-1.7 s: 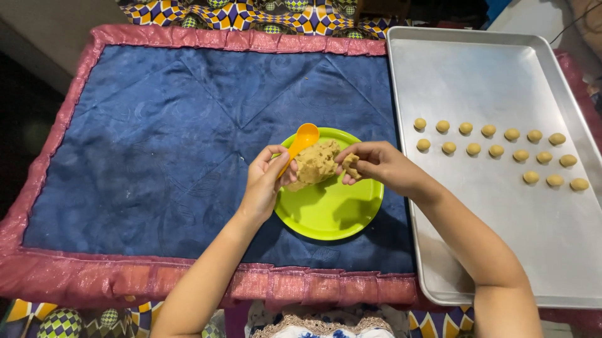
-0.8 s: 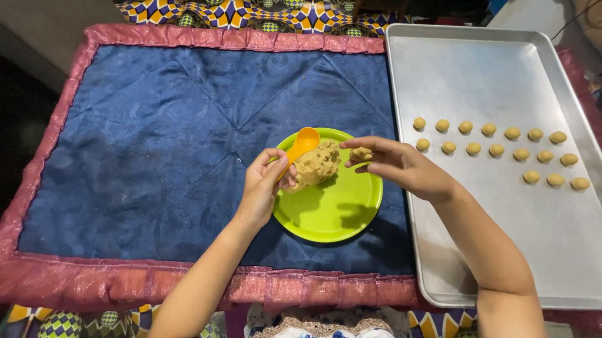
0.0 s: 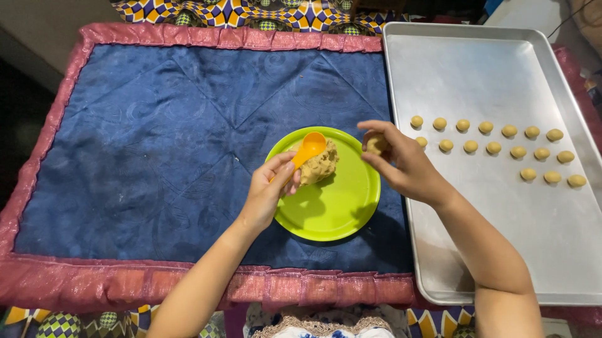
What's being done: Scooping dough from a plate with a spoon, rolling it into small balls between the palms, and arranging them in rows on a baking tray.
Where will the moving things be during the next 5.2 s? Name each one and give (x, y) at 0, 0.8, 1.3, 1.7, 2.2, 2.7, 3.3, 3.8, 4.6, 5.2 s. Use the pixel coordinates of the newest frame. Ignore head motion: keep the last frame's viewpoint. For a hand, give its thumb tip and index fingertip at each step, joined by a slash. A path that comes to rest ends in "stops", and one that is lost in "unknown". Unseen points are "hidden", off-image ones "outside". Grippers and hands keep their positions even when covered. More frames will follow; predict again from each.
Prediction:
orange measuring spoon: (305, 153) (317, 177) (321, 184) (326, 189) (325, 187) (322, 186) (300, 162) (315, 184) (325, 185) (330, 206)
small dough ball: (376, 144) (336, 165) (342, 172) (347, 176) (346, 174) (340, 175) (314, 146) (336, 167) (371, 138) (370, 138)
left hand: (291, 163)/(299, 154) (309, 182)/(320, 171) (315, 189)/(326, 177) (320, 194)/(330, 183) (319, 191)/(327, 180) (318, 188)/(327, 178) (293, 171)/(301, 159) (314, 186)/(321, 175) (317, 189)/(325, 182) (334, 209)/(335, 191)
right hand: (365, 157)/(359, 126) (342, 170)/(335, 156) (338, 176)/(338, 159) (343, 182)/(332, 178) (341, 181)/(329, 170) (338, 163)/(333, 160) (334, 165)/(317, 148) (328, 172)/(326, 157) (366, 143)/(361, 127) (371, 147)/(361, 126)

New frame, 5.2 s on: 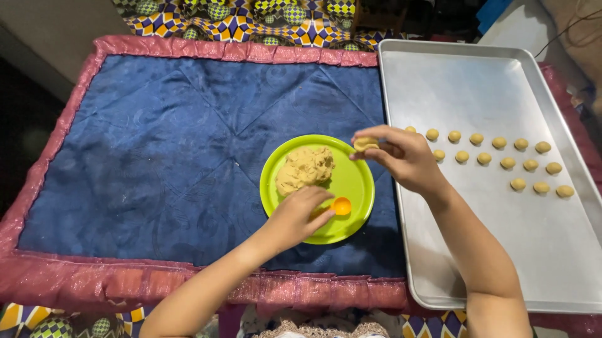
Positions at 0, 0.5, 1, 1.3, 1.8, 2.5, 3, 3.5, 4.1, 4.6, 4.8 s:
left hand: (331, 212)/(332, 195) (353, 135)/(350, 80) (369, 145)/(400, 135) (363, 140)/(398, 125) (354, 140)/(383, 127) (362, 146)/(390, 130) (349, 129)/(388, 110) (361, 199)/(408, 151) (341, 131)/(379, 110) (370, 148)/(405, 135) (337, 197)/(376, 130)
right hand: (366, 153)/(356, 133) (337, 155)/(326, 141) (350, 178)/(340, 120) (349, 207)/(329, 146) (345, 204)/(331, 146) (348, 221)/(329, 151) (347, 249)/(305, 185) (348, 224)/(328, 157) (349, 251)/(307, 183) (353, 234)/(320, 163) (340, 253)/(305, 185)

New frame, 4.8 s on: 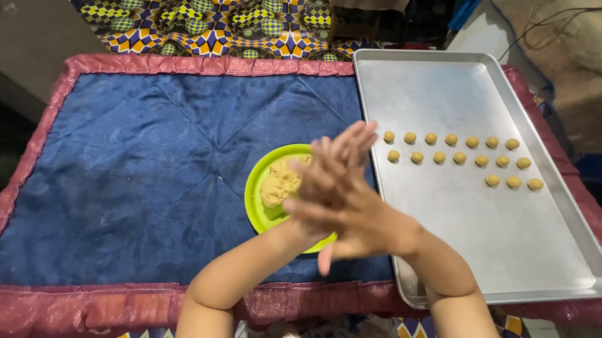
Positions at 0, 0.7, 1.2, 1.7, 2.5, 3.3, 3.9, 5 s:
left hand: (315, 210)/(349, 142) (326, 173)/(364, 132) (333, 148)/(379, 133) (315, 230)/(378, 144) (351, 165)/(390, 150) (348, 163)/(380, 145) (346, 165)/(387, 146) (346, 170)/(373, 148)
right hand: (321, 266)/(283, 200) (316, 236)/(297, 175) (323, 281)/(284, 212) (323, 246)/(295, 175) (332, 245)/(304, 173) (329, 240)/(306, 167) (331, 268)/(293, 200) (326, 279)/(282, 213)

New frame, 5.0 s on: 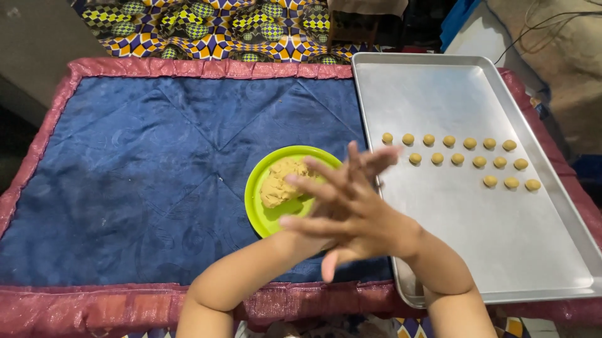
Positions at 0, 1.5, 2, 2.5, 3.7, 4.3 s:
small dough ball: hidden hidden hidden (318, 170) (355, 163) (356, 166)
left hand: (345, 170)/(372, 148) (346, 184)/(383, 154) (340, 182)/(360, 157) (312, 133)/(346, 124) (359, 177)/(368, 139) (356, 171)/(371, 138)
right hand: (326, 277)/(282, 212) (335, 219)/(315, 147) (331, 218)/(316, 147) (323, 180)/(319, 155) (346, 164)/(355, 152) (345, 167)/(356, 153)

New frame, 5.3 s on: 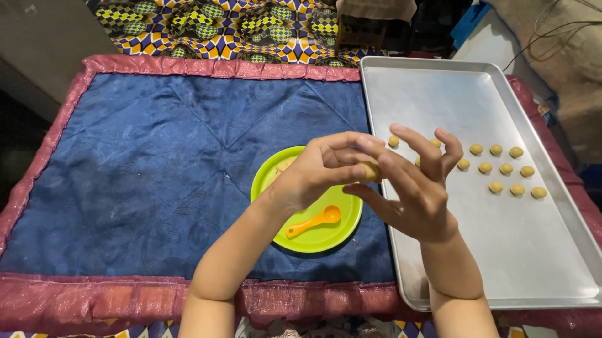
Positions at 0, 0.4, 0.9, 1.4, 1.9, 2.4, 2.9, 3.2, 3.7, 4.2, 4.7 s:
left hand: (364, 177)/(381, 144) (358, 174)/(381, 144) (352, 162)/(382, 146) (356, 166)/(384, 148) (360, 170)/(379, 148) (363, 176)/(379, 148) (362, 172)/(376, 143) stops
right hand: (348, 173)/(370, 155) (355, 169)/(368, 158) (358, 162)/(366, 164) (360, 162)/(371, 163) (354, 162)/(368, 160) (355, 164)/(364, 164) (353, 159)/(362, 160) (352, 164)/(368, 159) stops

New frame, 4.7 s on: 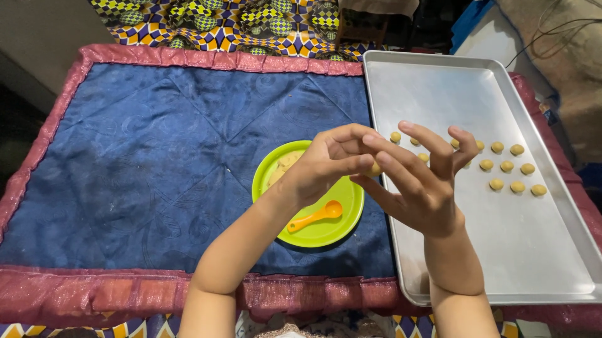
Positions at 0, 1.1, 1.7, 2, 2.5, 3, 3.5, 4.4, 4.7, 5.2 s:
small dough ball: (374, 167) (372, 166) (372, 167) (369, 166) (371, 169) (369, 170) (377, 164) (487, 168) (479, 171) (475, 172)
left hand: (369, 165)/(381, 144) (368, 160)/(388, 138) (362, 159)/(387, 137) (366, 165)/(384, 137) (367, 170)/(381, 142) (361, 167)/(379, 140) (368, 163)/(390, 138) (398, 181)/(415, 167) (399, 179)/(414, 166) (389, 196)/(404, 181)
right hand: (355, 160)/(371, 153) (361, 154)/(370, 156) (364, 157)/(379, 157) (362, 153)/(372, 155) (359, 156)/(370, 161) (360, 157)/(373, 163) (363, 151)/(379, 156) (483, 176)/(485, 166) (478, 179)/(479, 171) (503, 156)/(507, 143)

